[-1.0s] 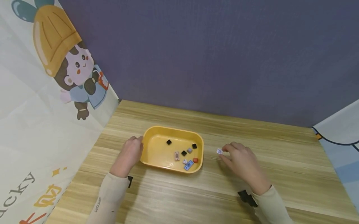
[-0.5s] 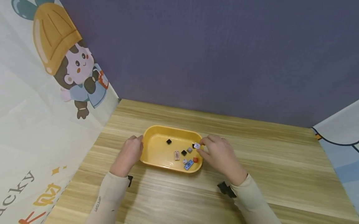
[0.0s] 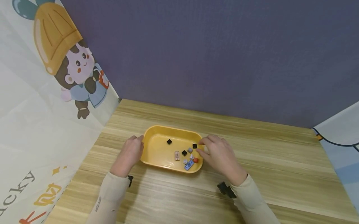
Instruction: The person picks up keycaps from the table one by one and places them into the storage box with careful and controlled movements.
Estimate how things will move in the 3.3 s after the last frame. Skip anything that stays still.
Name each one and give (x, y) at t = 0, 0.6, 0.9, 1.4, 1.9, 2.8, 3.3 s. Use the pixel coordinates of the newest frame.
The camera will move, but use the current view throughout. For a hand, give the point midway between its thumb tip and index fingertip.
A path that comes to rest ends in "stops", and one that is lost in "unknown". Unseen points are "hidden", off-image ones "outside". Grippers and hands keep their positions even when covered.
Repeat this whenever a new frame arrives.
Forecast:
black keycap: hidden (233, 164) (233, 164) (233, 163) (234, 163) (215, 144) (191, 133)
right hand: (200, 149) (230, 152) (238, 159) (238, 167) (238, 167) (219, 147) (194, 137)

